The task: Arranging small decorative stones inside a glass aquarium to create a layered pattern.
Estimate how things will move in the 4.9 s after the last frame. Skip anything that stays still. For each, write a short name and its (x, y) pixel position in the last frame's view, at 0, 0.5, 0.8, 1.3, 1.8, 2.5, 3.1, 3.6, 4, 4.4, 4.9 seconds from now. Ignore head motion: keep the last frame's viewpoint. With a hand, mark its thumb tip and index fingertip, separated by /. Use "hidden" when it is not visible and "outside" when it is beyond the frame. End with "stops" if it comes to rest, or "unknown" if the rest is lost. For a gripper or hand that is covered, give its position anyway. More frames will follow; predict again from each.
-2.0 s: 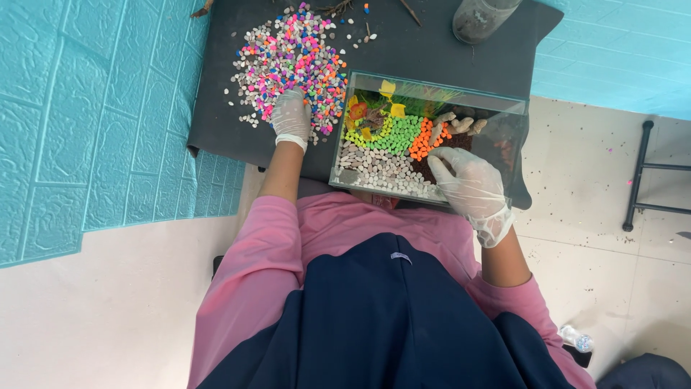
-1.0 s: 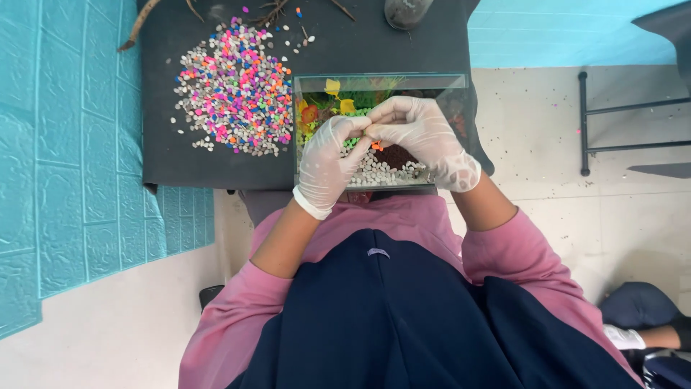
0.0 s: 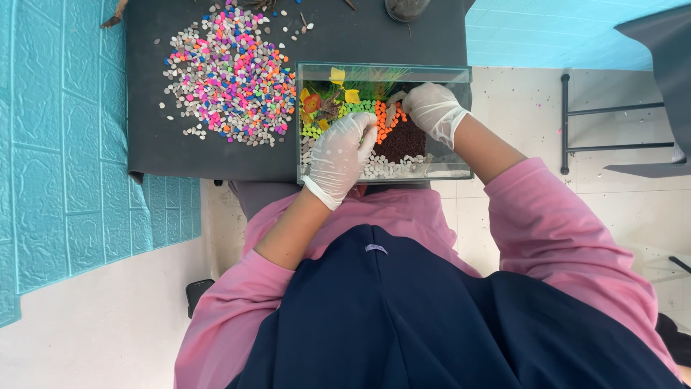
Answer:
right hand: (410, 112)/(410, 108) (412, 121)/(416, 115) (410, 127)/(409, 116) (417, 129)/(407, 110) (401, 112)/(398, 91) (401, 118)/(419, 114) (412, 110)/(413, 98) (412, 123)/(416, 108) (412, 114)/(412, 103) (415, 116)/(417, 101) (416, 121)/(416, 106)

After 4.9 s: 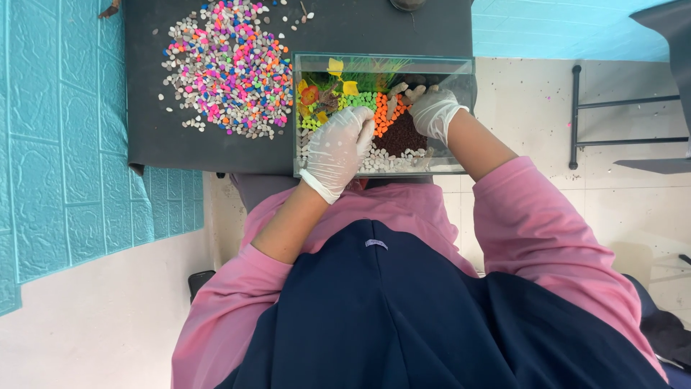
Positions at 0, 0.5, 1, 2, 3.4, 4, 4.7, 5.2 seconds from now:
small orange pebbles: hidden hidden hidden hidden hidden hidden (316, 70) (398, 108)
left hand: (372, 122)/(371, 117) (382, 127)/(377, 123) (390, 136)/(376, 143) (244, 48)/(241, 46) (248, 37)/(250, 34) (243, 39)/(243, 32) (319, 68)/(319, 64) (397, 109)/(393, 108)
right hand: (422, 113)/(422, 97) (404, 141)/(411, 138) (394, 161)/(408, 163) (399, 146)/(406, 155) (394, 139)/(403, 150) (397, 144)/(405, 155) (411, 119)/(404, 123) (401, 115)/(397, 105)

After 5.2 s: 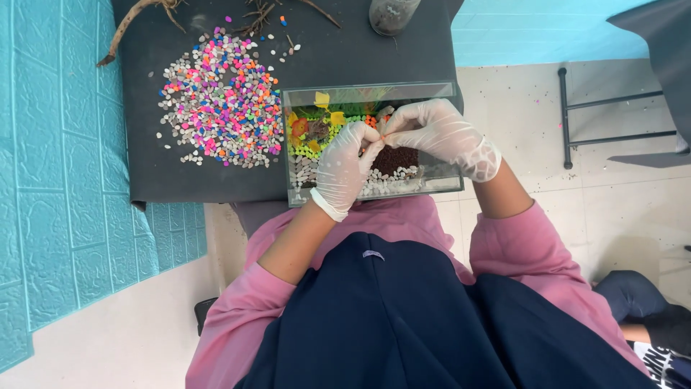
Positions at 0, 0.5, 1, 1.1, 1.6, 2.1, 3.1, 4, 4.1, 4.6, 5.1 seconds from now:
small orange pebbles: (382, 137) (400, 133) (398, 134) (397, 134) (397, 134) (397, 134) hidden hidden hidden hidden hidden
left hand: (380, 140)/(376, 139) (379, 141)/(377, 139) (377, 144)/(375, 143) (373, 142)/(374, 142) (369, 139)/(371, 138) (228, 110)/(226, 97) (415, 144)/(401, 129) (401, 147)/(409, 130) (403, 150)/(411, 129) (386, 158)/(409, 131) (390, 147)/(408, 126)
right hand: (385, 145)/(380, 136) (401, 133)/(400, 131) (389, 149)/(390, 141) (407, 130)/(406, 126) (419, 129)/(417, 126) (380, 166)/(380, 162) (440, 165)/(437, 146) (443, 163)/(436, 148) stops

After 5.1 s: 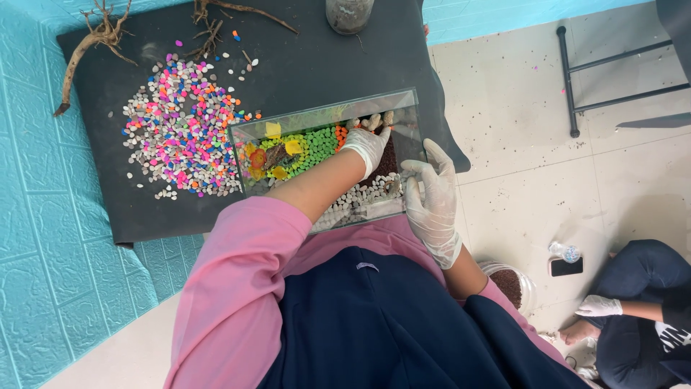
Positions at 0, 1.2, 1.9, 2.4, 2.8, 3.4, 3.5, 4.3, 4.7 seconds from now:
small orange pebbles: hidden hidden hidden hidden hidden (244, 71) (333, 102) (377, 130) (379, 128)
left hand: (369, 154)/(387, 128) (383, 153)/(386, 155) (199, 97)/(195, 88) (166, 89)/(164, 81) (180, 93)/(175, 93) (232, 70)/(246, 66) (331, 101)/(335, 97) (375, 155)/(381, 143) (362, 157)/(380, 131)
right hand: (416, 177)/(402, 164) (401, 177)/(398, 168) (357, 182)/(354, 176) (360, 182)/(355, 178) (358, 181)/(354, 178) (453, 151)/(427, 158) (482, 147)/(459, 153) (468, 162)/(448, 167) (445, 165)/(429, 170)

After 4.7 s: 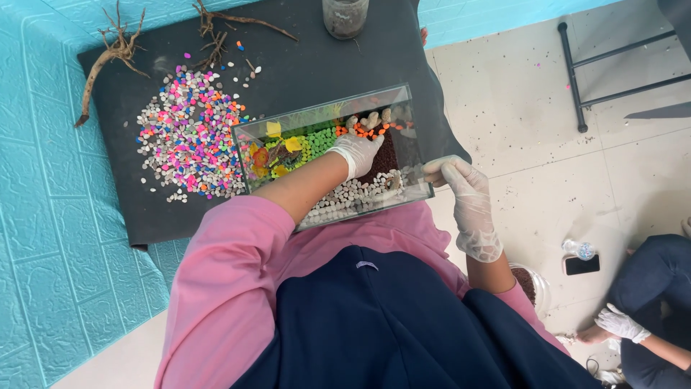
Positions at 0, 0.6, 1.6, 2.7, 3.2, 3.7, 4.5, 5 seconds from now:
left hand: (365, 160)/(381, 134) (364, 155)/(379, 129) (364, 155)/(382, 124) (191, 174)/(183, 172) (224, 143)/(220, 131) (240, 131)/(222, 105) (242, 111)/(242, 119) (226, 121)/(230, 118)
right hand: (442, 161)/(426, 167) (434, 161)/(420, 168) (431, 162)/(417, 166) (351, 183)/(347, 176) (350, 183)/(346, 177) (344, 184)/(343, 179) (346, 183)/(344, 178) (350, 182)/(347, 177)

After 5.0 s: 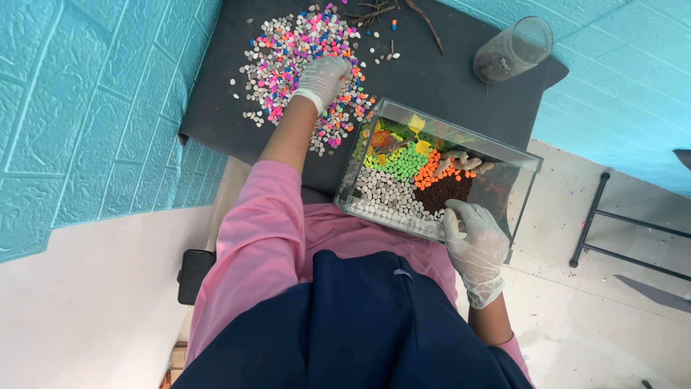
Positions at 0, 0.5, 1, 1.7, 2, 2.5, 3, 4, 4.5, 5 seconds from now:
small orange pebble: hidden hidden (373, 74) (474, 179) (472, 181) (470, 182) hidden hidden hidden hidden
left hand: (334, 79)/(339, 79) (323, 78)/(331, 66) (369, 76)/(373, 71) (454, 177)/(454, 172) (433, 185)/(436, 178) (432, 187)/(434, 183) (428, 187)/(430, 182) (428, 185)/(429, 181) (429, 184)/(435, 180) (438, 190)/(434, 187)
right hand: (451, 212)/(447, 205) (452, 211)/(448, 206) (481, 205)/(471, 201) (476, 179)/(470, 168) (474, 178)/(474, 177) (475, 166)/(482, 182) (461, 166)/(468, 165) (465, 169)/(464, 160) (447, 190)/(456, 182) (444, 189)/(443, 183)

